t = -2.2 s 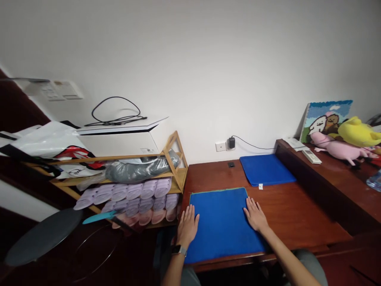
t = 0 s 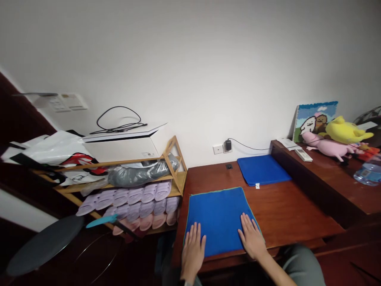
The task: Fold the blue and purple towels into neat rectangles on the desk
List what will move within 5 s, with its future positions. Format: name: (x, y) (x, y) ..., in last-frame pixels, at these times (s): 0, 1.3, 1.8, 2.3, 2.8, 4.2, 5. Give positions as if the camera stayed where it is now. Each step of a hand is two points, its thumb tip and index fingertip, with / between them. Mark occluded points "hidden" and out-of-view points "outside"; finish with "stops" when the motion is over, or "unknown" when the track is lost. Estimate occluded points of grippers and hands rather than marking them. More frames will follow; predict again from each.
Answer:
left hand: (204, 236)/(201, 222) (216, 207)/(214, 198) (218, 202)/(218, 193) (201, 199)/(200, 192) (215, 213)/(214, 202) (210, 245)/(207, 228) (221, 228)/(220, 215)
right hand: (238, 230)/(239, 215) (229, 203)/(230, 194) (221, 200)/(220, 192) (234, 195)/(235, 187) (232, 205)/(233, 195) (241, 237)/(243, 220) (230, 224)/(231, 211)

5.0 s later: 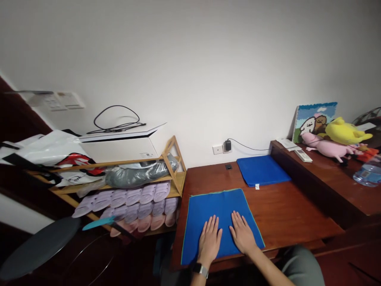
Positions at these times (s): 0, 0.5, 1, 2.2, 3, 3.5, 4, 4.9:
blue towel with green trim: (220, 222) (220, 222) (220, 222) (220, 222) (220, 222) (220, 222) (225, 221) (266, 150)
left hand: (220, 230)/(219, 217) (200, 235)/(196, 223) (206, 217)/(203, 207) (191, 207)/(188, 200) (200, 227)/(202, 216) unknown
right hand: (230, 226)/(231, 213) (244, 222)/(246, 211) (234, 216)/(236, 205) (230, 199)/(230, 191) (235, 227)/(234, 214) (264, 253)/(256, 245) (283, 234)/(273, 227) (308, 133)/(304, 132)

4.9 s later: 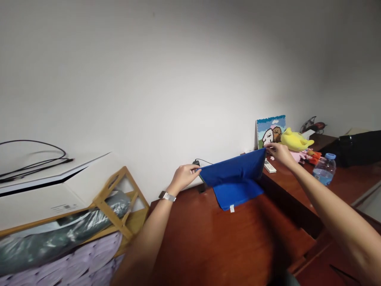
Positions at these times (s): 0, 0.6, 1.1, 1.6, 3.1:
blue towel with green trim: (235, 169) (236, 189) (235, 189) (229, 211) hidden
stack of blue towels with white tag: (237, 191) hidden hidden (229, 214) hidden
left hand: (200, 171)/(200, 170) (220, 214)/(223, 208) (221, 206)/(224, 206) (213, 243)/(218, 236) outside/(166, 279)
right hand: (267, 149)/(264, 148) (263, 198)/(262, 197) (249, 189)/(259, 193) (250, 212)/(260, 210) unknown

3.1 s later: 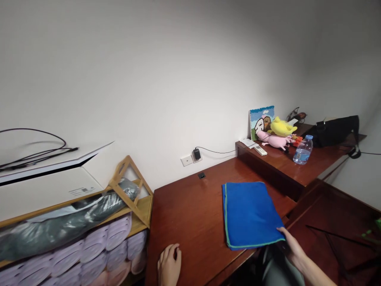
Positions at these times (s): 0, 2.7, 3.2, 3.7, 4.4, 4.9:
purple towel: hidden hidden hidden (310, 236) (180, 192) (182, 194)
narrow folded blue towel: hidden hidden hidden (320, 226) (178, 182) (181, 184)
left hand: (177, 250)/(179, 245) (180, 244)/(179, 240) (179, 246)/(180, 241) (169, 245)/(169, 237) (165, 255)/(168, 242) (166, 257)/(169, 243)

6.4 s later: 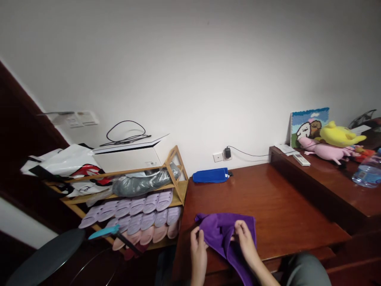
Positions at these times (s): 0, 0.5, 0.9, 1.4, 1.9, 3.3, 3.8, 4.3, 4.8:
purple towel: (229, 237) (231, 233) (245, 218) (244, 220) (245, 220) (239, 200) (243, 220) (242, 229) (244, 232)
right hand: (237, 223)/(235, 229) (311, 194)/(307, 194) (296, 198)/(297, 196) (298, 245)/(295, 239) (308, 246)/(304, 242) (311, 204)/(308, 203) (316, 234)/(311, 234) (304, 225)/(302, 225) (281, 195)/(278, 193)

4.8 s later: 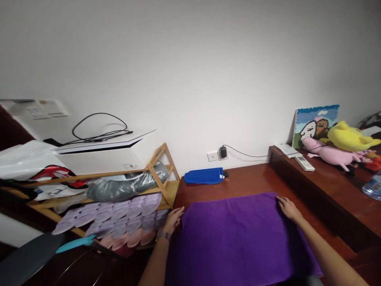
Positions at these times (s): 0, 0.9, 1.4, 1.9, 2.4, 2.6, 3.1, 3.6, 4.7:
right hand: (279, 201)/(276, 198) (278, 205)/(274, 198) (271, 202)/(270, 194) (235, 203)/(234, 194) (235, 203)/(236, 194) (263, 198)/(266, 191) (268, 197)/(272, 190) (212, 208)/(211, 198) (265, 208)/(266, 197)

